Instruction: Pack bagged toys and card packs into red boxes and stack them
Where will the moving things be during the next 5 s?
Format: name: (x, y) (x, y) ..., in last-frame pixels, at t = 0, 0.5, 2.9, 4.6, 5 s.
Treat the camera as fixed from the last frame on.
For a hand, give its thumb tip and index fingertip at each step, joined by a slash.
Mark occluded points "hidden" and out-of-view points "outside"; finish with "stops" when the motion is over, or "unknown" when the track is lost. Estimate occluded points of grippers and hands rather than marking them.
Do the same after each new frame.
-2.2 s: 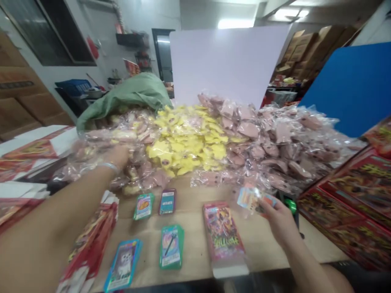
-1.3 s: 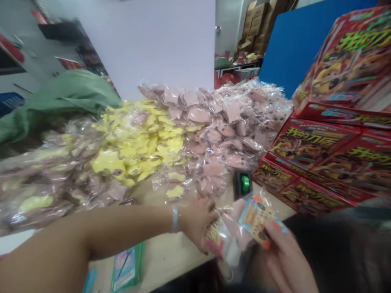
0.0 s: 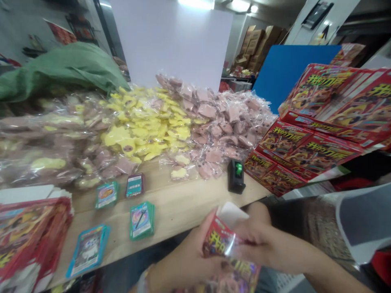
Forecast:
red toy box: (229, 256) (222, 265) hidden (314, 91) (314, 91)
red toy box: hidden hidden hidden (227, 205) (223, 241)
left hand: (232, 268)/(215, 209) (218, 257)/(204, 229) unknown
right hand: (237, 251)/(233, 254) (230, 236)/(215, 237) unknown

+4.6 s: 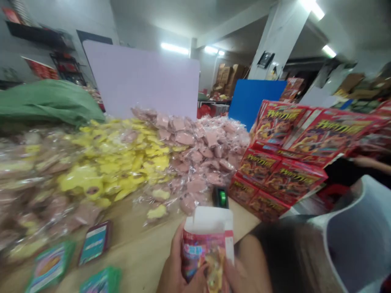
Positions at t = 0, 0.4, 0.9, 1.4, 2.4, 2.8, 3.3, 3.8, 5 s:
red toy box: (206, 256) outside outside (196, 242) (176, 258) (176, 254) (176, 254) (176, 254) hidden
bunch of cards with bagged toy: hidden hidden hidden hidden hidden hidden (84, 291) (160, 285) (206, 221)
left hand: (205, 258)/(186, 221) outside/(181, 268) outside/(190, 285) (181, 262)/(192, 243) outside/(74, 283) unknown

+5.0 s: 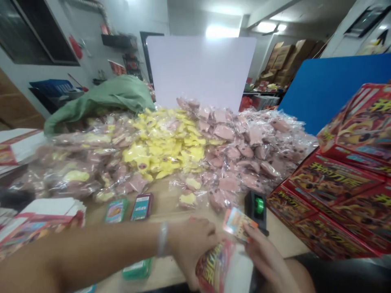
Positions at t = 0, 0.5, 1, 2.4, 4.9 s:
red toy box: hidden hidden (203, 256) outside (220, 233)
red toy box: (37, 232) hidden hidden hidden (23, 248)
bunch of cards with bagged toy: (240, 225) (212, 214) (271, 256) hidden hidden
right hand: (240, 220)/(235, 216) (218, 206)/(218, 205) (271, 249)/(269, 238) outside (221, 237)/(225, 233)

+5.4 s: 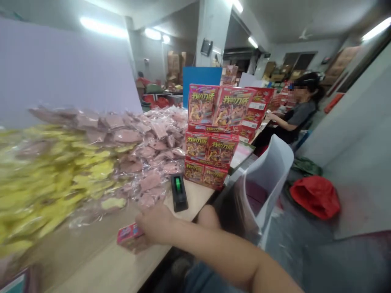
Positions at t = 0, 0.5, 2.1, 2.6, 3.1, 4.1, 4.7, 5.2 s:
red toy box: (134, 237) hidden (201, 108) stops
red toy box: outside (203, 163) (166, 208) (170, 280) outside (146, 240) (122, 279) (107, 274)

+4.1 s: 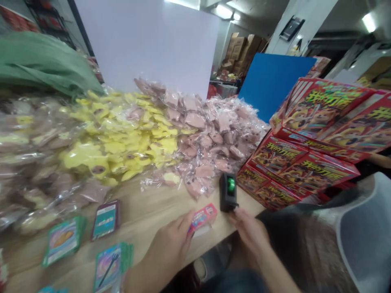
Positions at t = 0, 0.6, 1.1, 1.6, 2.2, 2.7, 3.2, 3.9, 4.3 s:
red toy box: (202, 224) (188, 250) (172, 236) (172, 236) (179, 234) (136, 202) (155, 184) (169, 218) (175, 239)
bunch of cards with bagged toy: hidden hidden hidden (91, 280) (200, 200) (181, 180) (170, 177) (229, 215) (222, 231)
left hand: (188, 231)/(196, 212) outside/(142, 259) unknown
right hand: (235, 203)/(236, 207) (193, 244)/(195, 226) outside/(100, 289) (103, 272)/(106, 282) (200, 200)/(199, 196) (184, 181)/(185, 181) (172, 178)/(173, 178) (233, 223)/(240, 226) (223, 235)/(228, 239)

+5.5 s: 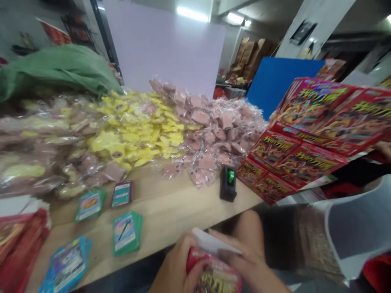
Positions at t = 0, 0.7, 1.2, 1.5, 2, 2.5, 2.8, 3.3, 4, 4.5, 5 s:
red toy box: (214, 273) outside outside (192, 237) (203, 194) (204, 201) (219, 207) (320, 91) (311, 97) (323, 91) (324, 92)
right hand: (225, 251)/(209, 237) (204, 278)/(192, 284) outside/(183, 286) (243, 201)/(236, 195) (229, 195)/(231, 202) (211, 209)/(212, 215) (220, 203)/(221, 197) (303, 89)/(337, 69) (291, 91)/(309, 79) (341, 73)/(351, 69) (319, 86)/(339, 69)

